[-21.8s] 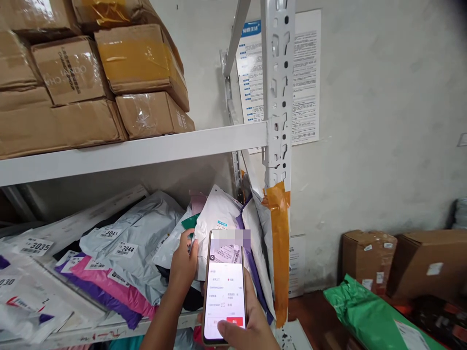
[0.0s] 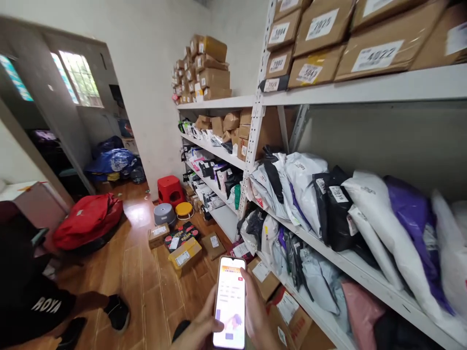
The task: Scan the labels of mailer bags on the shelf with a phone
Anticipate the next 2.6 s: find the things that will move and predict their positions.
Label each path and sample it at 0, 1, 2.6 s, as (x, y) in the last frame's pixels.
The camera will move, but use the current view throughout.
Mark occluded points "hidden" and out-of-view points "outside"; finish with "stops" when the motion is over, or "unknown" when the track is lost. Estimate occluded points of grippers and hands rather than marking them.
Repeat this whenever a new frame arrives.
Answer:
smartphone: (231, 302) (194, 240) (190, 248)

